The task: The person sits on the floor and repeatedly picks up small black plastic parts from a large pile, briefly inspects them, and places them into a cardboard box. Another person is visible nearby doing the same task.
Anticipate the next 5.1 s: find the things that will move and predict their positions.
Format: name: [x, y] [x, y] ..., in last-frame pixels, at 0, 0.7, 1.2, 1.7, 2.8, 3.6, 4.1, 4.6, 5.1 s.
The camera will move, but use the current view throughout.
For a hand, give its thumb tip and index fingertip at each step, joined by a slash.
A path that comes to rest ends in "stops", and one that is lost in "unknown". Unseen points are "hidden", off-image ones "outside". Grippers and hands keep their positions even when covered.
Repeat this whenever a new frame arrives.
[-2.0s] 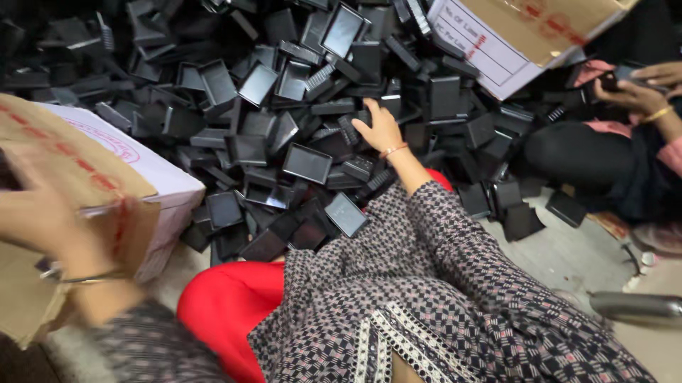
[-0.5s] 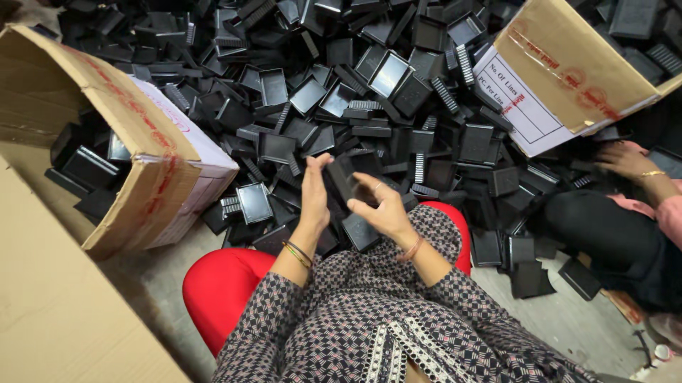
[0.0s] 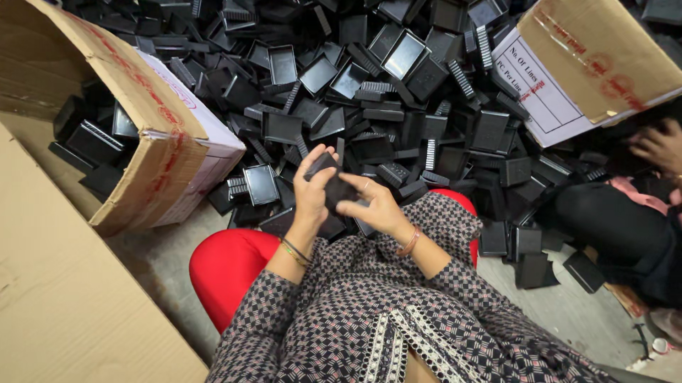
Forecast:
black plastic case half: hidden hidden [319, 164] [330, 184] [333, 179] hidden hidden hidden hidden
black plastic case lid: hidden hidden hidden [364, 119] [332, 169] hidden hidden hidden hidden
black plastic case half: hidden hidden hidden hidden hidden [362, 90] [339, 163] [301, 184] [346, 182]
black plastic case lid: hidden hidden hidden hidden hidden hidden hidden [339, 108] [361, 158]
left hand: [332, 168]/[325, 146] [100, 67]/[3, 51] [309, 147]/[301, 130] [323, 152]/[328, 154] [338, 169]/[332, 137] [298, 133]/[291, 124] [336, 146]/[339, 123] [298, 158]/[300, 154] [334, 153]/[341, 150]
right hand: [342, 209]/[341, 180] [383, 122]/[385, 112] [358, 143]/[361, 140] [376, 132]/[383, 127] [347, 185]/[344, 173] [368, 110]/[375, 98] [345, 127]/[340, 118] [347, 119]/[347, 122] [358, 183]/[366, 155]

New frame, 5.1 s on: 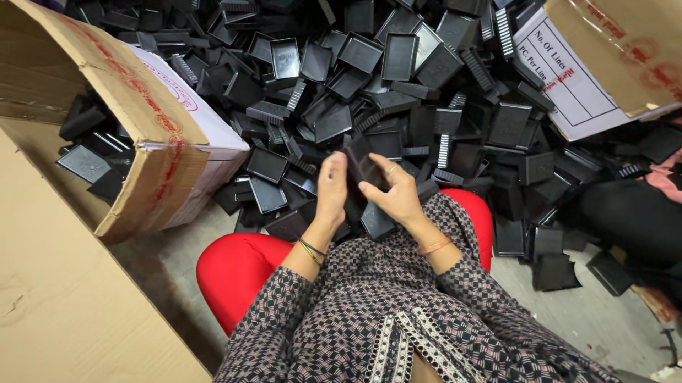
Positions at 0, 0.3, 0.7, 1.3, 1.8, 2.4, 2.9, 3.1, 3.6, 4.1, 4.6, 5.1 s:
small cardboard box with red tape and white label: [123, 128] [123, 128] [123, 128] [123, 128] [123, 128] [123, 128] [123, 128] [123, 128] [123, 128] [160, 147] [169, 114] [166, 119]
large plain cardboard box: [64, 293] [64, 293] [64, 293] [64, 293] [64, 293] [64, 293] [64, 293] [64, 293] [64, 293] outside outside outside
black plastic case half: [350, 186] [343, 181] [314, 188] hidden hidden hidden hidden hidden hidden hidden hidden hidden
black plastic case lid: [364, 162] [350, 181] [311, 182] hidden hidden hidden hidden hidden hidden hidden hidden hidden
black plastic case half: hidden hidden hidden [341, 112] [276, 163] [315, 154] [304, 179] [295, 184] hidden hidden hidden hidden
black plastic case lid: [315, 62] [315, 62] [315, 62] [315, 62] [309, 55] [324, 147] [313, 173] [303, 174] hidden hidden hidden hidden
left hand: [336, 156]/[345, 152] [326, 153]/[335, 146] [313, 171]/[304, 143] [217, 114]/[214, 120] [260, 146]/[257, 136] [308, 149]/[315, 145] [277, 159]/[289, 143] [292, 177]/[276, 148] [172, 331]/[84, 356] [162, 368]/outside outside outside
right hand: [361, 189]/[370, 159] [350, 202]/[354, 174] [330, 181]/[326, 166] [334, 123]/[346, 120] [306, 81]/[306, 66] [325, 175]/[336, 133] [310, 200]/[310, 168] [304, 195]/[300, 170] [107, 178]/[72, 141] [171, 138]/[153, 134] [181, 73]/[170, 64] [190, 87]/[183, 72]

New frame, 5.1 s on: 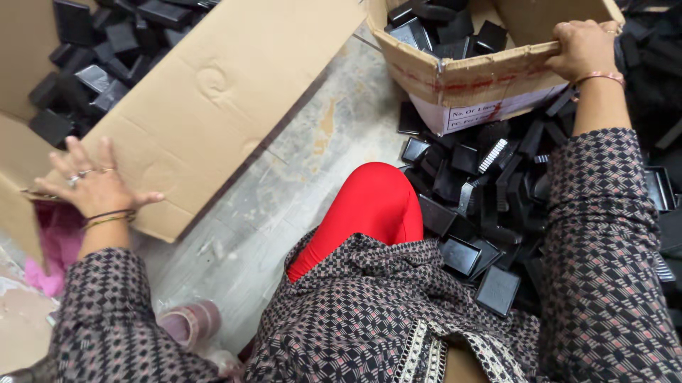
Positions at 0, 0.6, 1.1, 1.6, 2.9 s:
small cardboard box with red tape and white label: [485, 53] [486, 58] [464, 55] [311, 39] [395, 44]
large plain cardboard box: [133, 90] [130, 52] [153, 86] stops
left hand: [160, 192]/[105, 132] [173, 99]/[144, 75] [400, 31]/[362, 32] unknown
right hand: [547, 60]/[564, 46] [535, 65]/[546, 53] [513, 44]/[513, 35] [346, 59]/[344, 45] [487, 135]/[499, 124]

